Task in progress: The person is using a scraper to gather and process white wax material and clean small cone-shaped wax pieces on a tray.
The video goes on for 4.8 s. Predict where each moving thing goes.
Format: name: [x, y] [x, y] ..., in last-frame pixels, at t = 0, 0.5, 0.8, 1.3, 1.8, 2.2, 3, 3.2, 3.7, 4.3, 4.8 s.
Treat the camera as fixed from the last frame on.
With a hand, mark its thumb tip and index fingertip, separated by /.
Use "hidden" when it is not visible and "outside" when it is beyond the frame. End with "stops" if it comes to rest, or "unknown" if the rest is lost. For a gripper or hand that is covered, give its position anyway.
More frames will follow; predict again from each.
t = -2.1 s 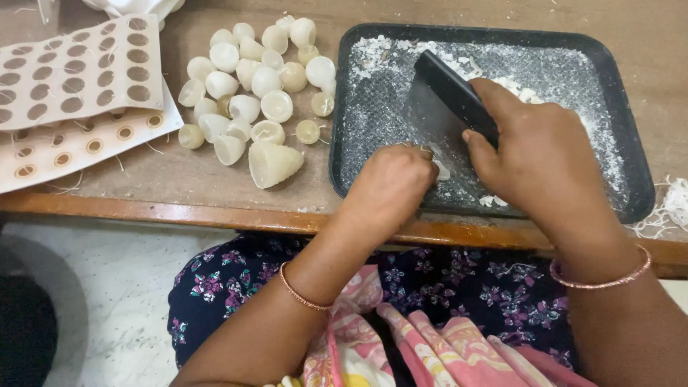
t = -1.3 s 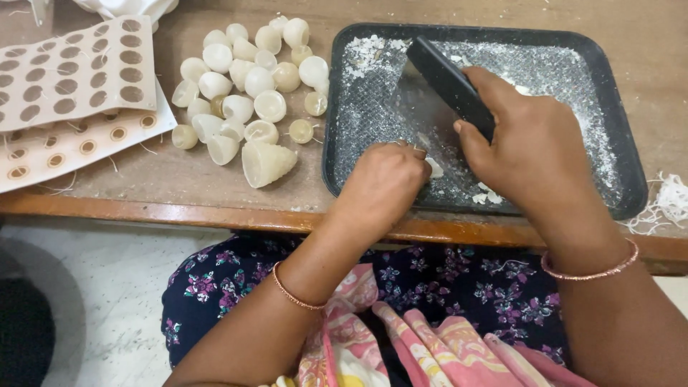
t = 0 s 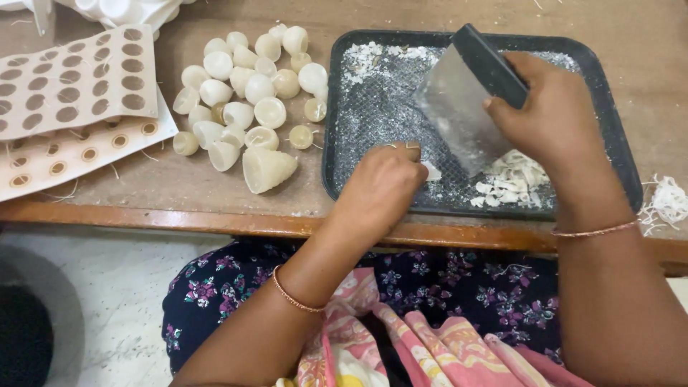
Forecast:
metal bench scraper with black handle: [469, 99] [515, 89] [481, 97] [436, 99] [426, 98] [403, 89] [427, 97] [414, 111] [434, 108] [428, 112] [433, 117]
small translucent wax piece: [431, 171] [428, 166] [417, 164] [421, 168] stops
left hand: [411, 181]/[413, 183] [426, 172]/[419, 165] [413, 174]/[408, 160] [411, 180]/[409, 169] [403, 175]/[407, 169] [399, 170]/[404, 167] [410, 182]/[408, 167] stops
right hand: [488, 102]/[503, 62] [536, 94]/[560, 39] [497, 110]/[515, 57] [452, 125]/[457, 74] [448, 122]/[458, 76] [424, 113]/[431, 72] [444, 122]/[449, 71] [439, 138]/[441, 89] [455, 132]/[461, 81] [448, 138]/[449, 88] [453, 143]/[457, 91]

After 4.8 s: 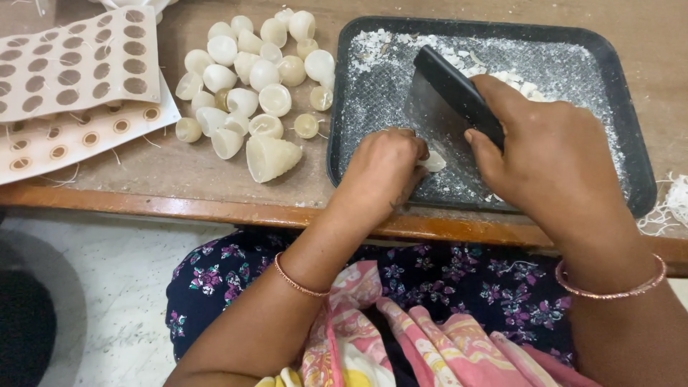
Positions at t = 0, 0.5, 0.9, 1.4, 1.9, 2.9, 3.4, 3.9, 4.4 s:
metal bench scraper with black handle: [450, 108] [424, 89] [411, 78] [452, 83] [442, 77] [424, 79] [449, 69] [438, 83] [447, 83]
right hand: [470, 135]/[477, 81] [447, 118]/[452, 65] [431, 106]/[438, 59] [473, 126]/[479, 75] [460, 120]/[475, 93] [447, 111]/[456, 88] [464, 110]/[474, 82] [456, 118]/[467, 93] [461, 119]/[472, 91]

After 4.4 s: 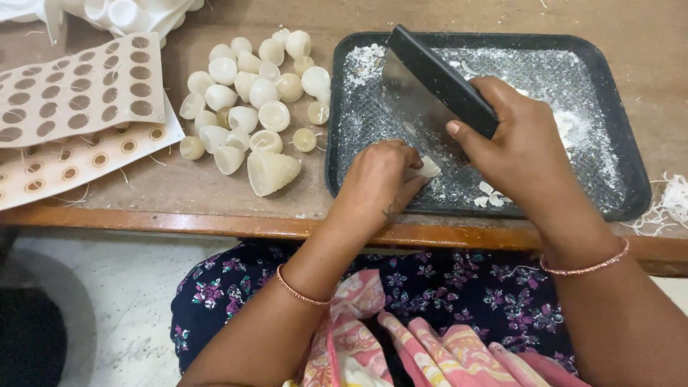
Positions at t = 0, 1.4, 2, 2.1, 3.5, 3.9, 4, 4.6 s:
metal bench scraper with black handle: [434, 92] [413, 108] [408, 95] [443, 91] [536, 83] [569, 175] [557, 175] [540, 105]
small translucent wax piece: [428, 168] [428, 165] [429, 165] [427, 164] [414, 160] stops
pile of white wax shavings: [561, 127] [561, 127] [561, 127] [561, 127] [561, 127] [511, 126] [513, 124] [477, 90]
left hand: [422, 179]/[416, 167] [422, 176]/[415, 165] [421, 178]/[416, 165] [423, 176]/[416, 163] [417, 168]/[411, 150] [410, 169]/[404, 149] stops
right hand: [449, 128]/[459, 99] [436, 140]/[442, 112] [432, 125]/[436, 108] [460, 119]/[474, 98] [561, 113]/[572, 75] [615, 178]/[598, 172] [599, 177]/[582, 165] [574, 123]/[588, 84]

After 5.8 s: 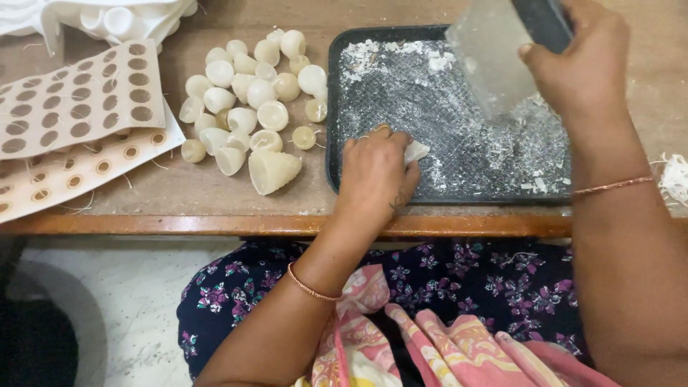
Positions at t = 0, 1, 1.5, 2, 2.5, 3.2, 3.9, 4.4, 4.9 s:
metal bench scraper with black handle: [505, 48] [376, 53] [430, 48] [393, 57] [401, 55] [535, 62] [518, 138] [544, 62] [573, 199]
right hand: [527, 51]/[546, 5] [397, 48]/[398, 15] [454, 41]/[465, 30] [421, 54]/[423, 35] [430, 50]/[436, 26] [566, 54]/[588, 13] [575, 160]/[564, 143] [585, 75]/[597, 41] [645, 210]/[629, 192]

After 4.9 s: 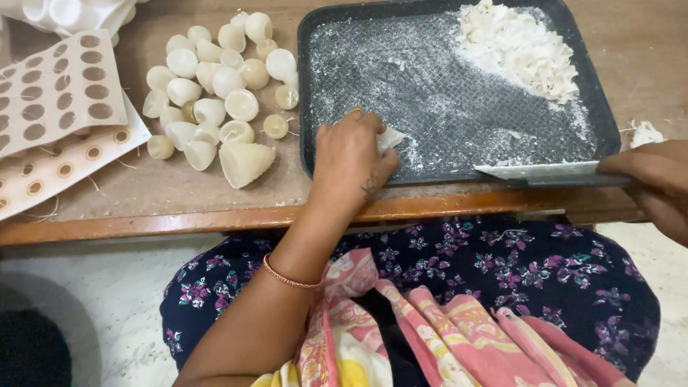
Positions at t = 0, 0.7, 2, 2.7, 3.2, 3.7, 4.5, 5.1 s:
metal bench scraper with black handle: [548, 174] [485, 83] [501, 23] [503, 40] [416, 52] [403, 62] [396, 51] [389, 72]
pile of white wax shavings: [516, 52] [505, 39] stops
left hand: [390, 151]/[379, 132] [388, 154]/[379, 135] [389, 153]/[379, 131] [392, 153]/[381, 134] [397, 152]/[383, 141] [396, 153]/[381, 146] stops
right hand: [617, 181]/[602, 164] [536, 94]/[531, 80] [531, 31]/outside [536, 64]/[546, 14] [441, 81]/[457, 43] [424, 94]/[437, 52] [421, 80]/[428, 40] [416, 102]/[426, 67]

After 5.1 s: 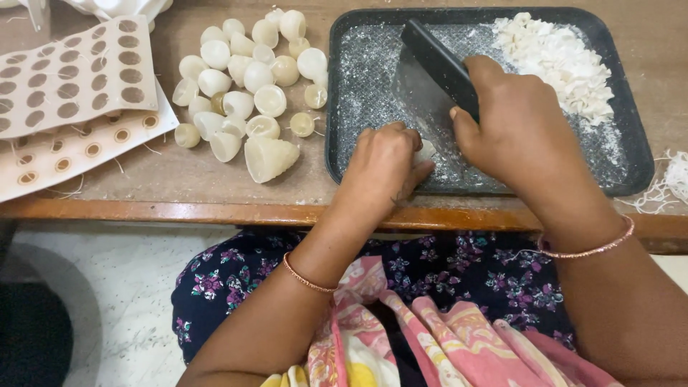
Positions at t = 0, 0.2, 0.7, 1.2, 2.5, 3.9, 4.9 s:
metal bench scraper with black handle: [433, 82] [419, 72] [438, 59] [423, 86] [426, 87] [428, 100] [374, 82]
right hand: [457, 114]/[472, 80] [444, 104]/[456, 71] [459, 84]/[469, 42] [450, 118]/[462, 79] [452, 119]/[462, 75] [456, 132]/[461, 89] [408, 107]/[410, 83]

